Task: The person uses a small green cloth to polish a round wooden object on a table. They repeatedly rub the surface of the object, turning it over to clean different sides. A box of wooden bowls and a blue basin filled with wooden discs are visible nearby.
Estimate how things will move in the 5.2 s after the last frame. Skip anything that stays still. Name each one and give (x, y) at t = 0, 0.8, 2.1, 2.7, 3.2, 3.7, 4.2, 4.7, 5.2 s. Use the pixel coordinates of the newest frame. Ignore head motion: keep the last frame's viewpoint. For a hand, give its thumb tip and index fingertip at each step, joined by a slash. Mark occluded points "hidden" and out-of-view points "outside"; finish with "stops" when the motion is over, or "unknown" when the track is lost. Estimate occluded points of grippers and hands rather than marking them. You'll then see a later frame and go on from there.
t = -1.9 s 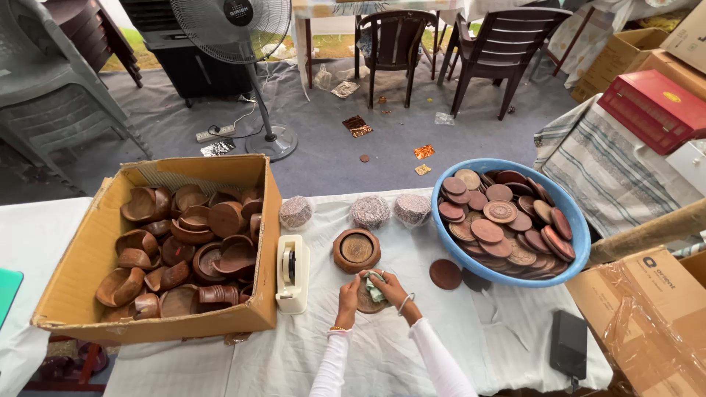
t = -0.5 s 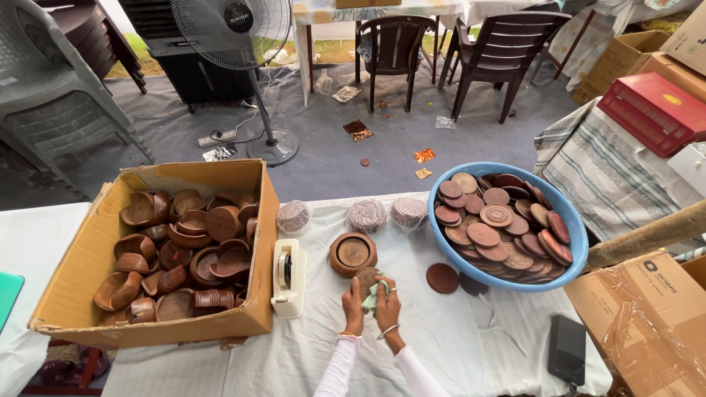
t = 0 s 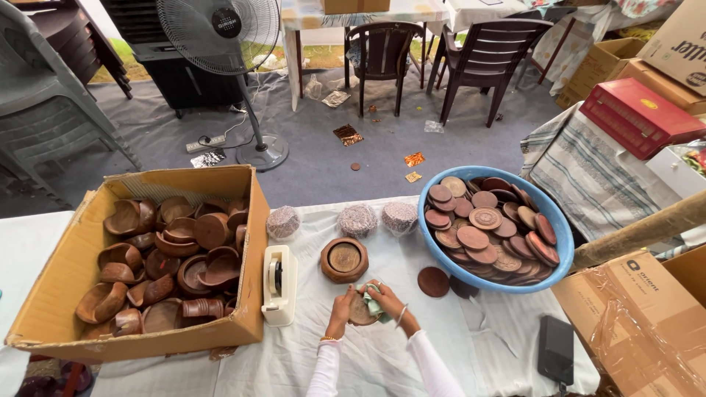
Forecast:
round wooden disc: (363, 309) (366, 317) (368, 327) (365, 310) (360, 306) (366, 322) (371, 324) (363, 322) (369, 315)
small green cloth: (375, 305) (380, 313) (373, 318) (377, 312) (373, 313) (377, 317) (381, 316) stops
left hand: (351, 283)/(360, 302) (360, 300)/(367, 311) (362, 311)/(369, 316) (358, 298)/(365, 308) (347, 293)/(360, 301) (361, 303)/(368, 311) (364, 305)/(371, 318) (355, 301)/(368, 302) (361, 307)/(367, 312)
right hand: (367, 287)/(361, 291) (372, 296)/(366, 298) (362, 303)/(357, 307) (374, 292)/(368, 294) (372, 293)/(366, 291) (370, 299)/(364, 301) (375, 299)/(370, 301) (372, 301)/(366, 303) (380, 297)/(374, 297)

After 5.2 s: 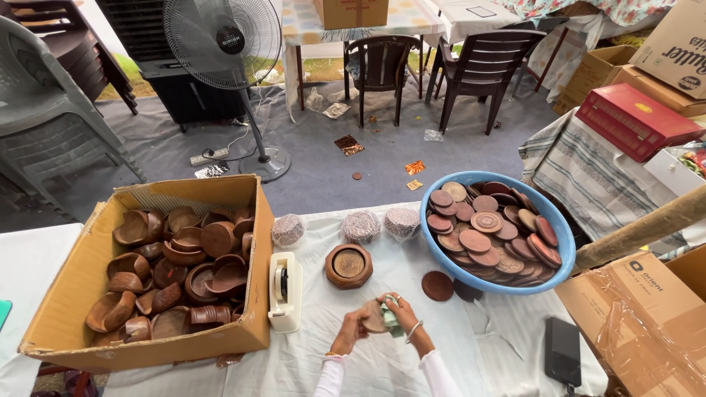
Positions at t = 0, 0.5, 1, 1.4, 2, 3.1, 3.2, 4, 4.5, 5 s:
round wooden disc: (375, 316) (365, 309) (367, 313) (379, 313) (379, 283) (376, 321) (372, 313) (368, 290) (361, 299) (368, 312)
small green cloth: (390, 319) (375, 320) (379, 315) (387, 303) (388, 280) (376, 303) (375, 298) (382, 296) (375, 308) (395, 292)
left hand: (367, 308)/(373, 314) (353, 302)/(359, 301) (363, 303)/(372, 311) (374, 301)/(384, 308) (367, 269)/(374, 277) (369, 292)/(371, 296) (361, 285)/(362, 296) (354, 280)/(360, 287) (348, 283)/(354, 294) (351, 304)/(363, 300)
right hand: (385, 298)/(379, 299) (380, 305)/(375, 300) (380, 297)/(375, 294) (380, 290)/(374, 290) (388, 265)/(382, 263) (368, 288)/(360, 287) (369, 285)/(361, 282) (379, 279)/(375, 275) (370, 291)/(369, 279) (399, 296)/(396, 282)

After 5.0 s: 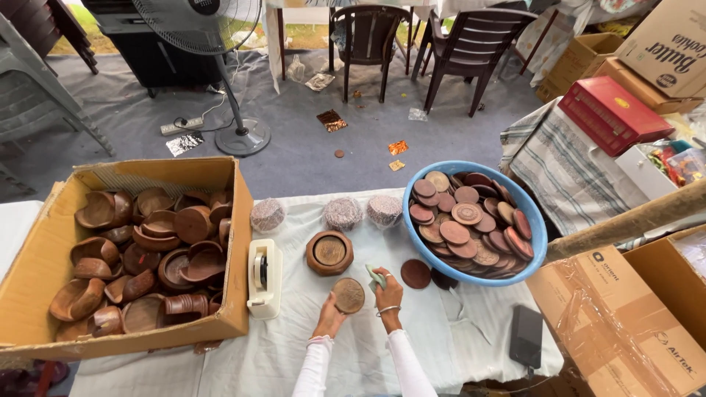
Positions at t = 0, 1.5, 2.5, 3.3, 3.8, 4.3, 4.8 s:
small green cloth: (376, 278) (352, 299) (370, 294) (349, 299) (355, 290) (365, 299) (358, 305)
left hand: (332, 289)/(343, 284) (337, 303)/(354, 299) (334, 302)/(352, 300) (339, 299)/(351, 294) (340, 304)/(351, 300) (338, 303)/(344, 297) (337, 303)/(343, 296)
right hand: (380, 281)/(377, 268) (357, 324)/(342, 304) (360, 309)/(360, 288) (345, 318)/(338, 298) (353, 305)/(348, 285) (367, 305)/(361, 297) (360, 313)/(356, 304)

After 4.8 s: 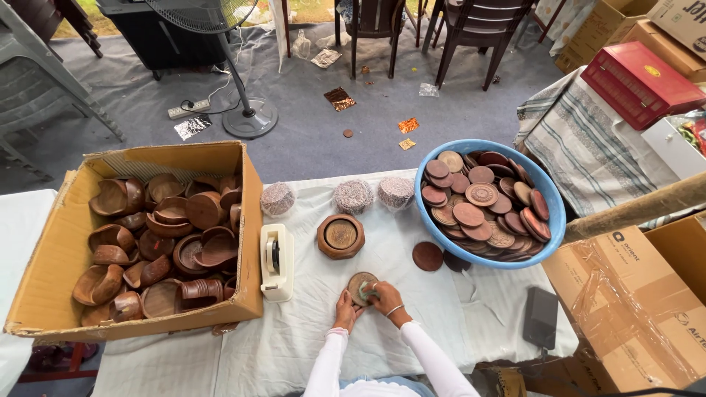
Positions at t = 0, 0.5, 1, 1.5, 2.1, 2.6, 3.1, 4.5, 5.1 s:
right hand: (369, 298)/(365, 289) (366, 304)/(359, 295) (365, 305)/(358, 295) (363, 302)/(358, 291) (354, 295)/(348, 287) (377, 284)/(373, 275) (356, 291)/(348, 284) (361, 284)/(358, 275) (366, 301)/(355, 289)

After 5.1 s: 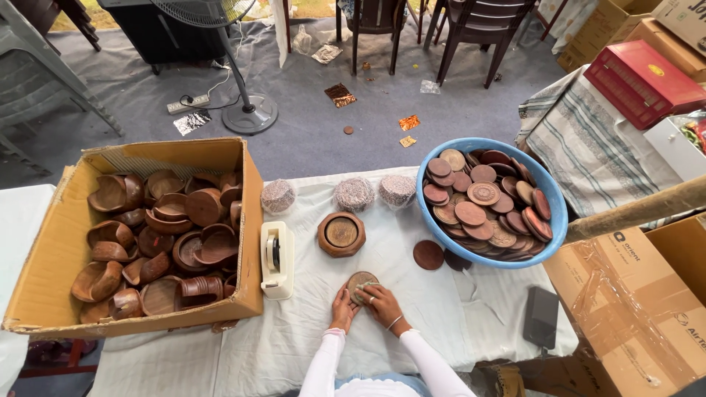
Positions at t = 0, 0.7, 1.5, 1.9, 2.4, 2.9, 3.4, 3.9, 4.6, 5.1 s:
small green cloth: (365, 289) (367, 291) (363, 285) (365, 279) (361, 278) (369, 278) (360, 284) (361, 282) (368, 270) (363, 280)
left hand: (345, 286)/(349, 278) (337, 285)/(348, 278) (326, 284)/(343, 276) (324, 286)/(342, 277) (324, 287)/(344, 277) (321, 288)/(342, 279) (321, 289)/(341, 281) (354, 292)/(350, 277) stops
right hand: (366, 301)/(355, 289) (373, 313)/(354, 296) (362, 306)/(346, 291) (346, 292)/(344, 273) (339, 295)/(344, 272) (346, 299)/(351, 271) (343, 313)/(341, 285) (348, 295)/(341, 278) (366, 272)/(364, 255) (362, 279)/(354, 261)

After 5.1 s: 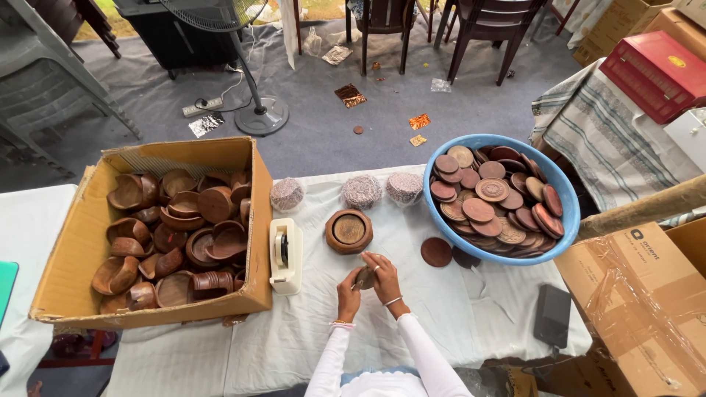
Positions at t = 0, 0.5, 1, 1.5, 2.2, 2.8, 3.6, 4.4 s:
small green cloth: (372, 271) (381, 280) (363, 278) (368, 273) (354, 278) (345, 279) hidden (351, 281)
left hand: (360, 280)/(361, 266) (360, 279)/(354, 266) (348, 267)/(357, 264) (343, 270)/(356, 266) (335, 271)/(351, 266) (340, 277)/(351, 270) stops
right hand: (371, 270)/(363, 252) (381, 263)/(384, 251) (360, 294)/(353, 279) (367, 272)/(365, 258) (355, 289)/(353, 270) (348, 286)/(340, 267) (347, 287)/(341, 267) (353, 284)/(352, 264)

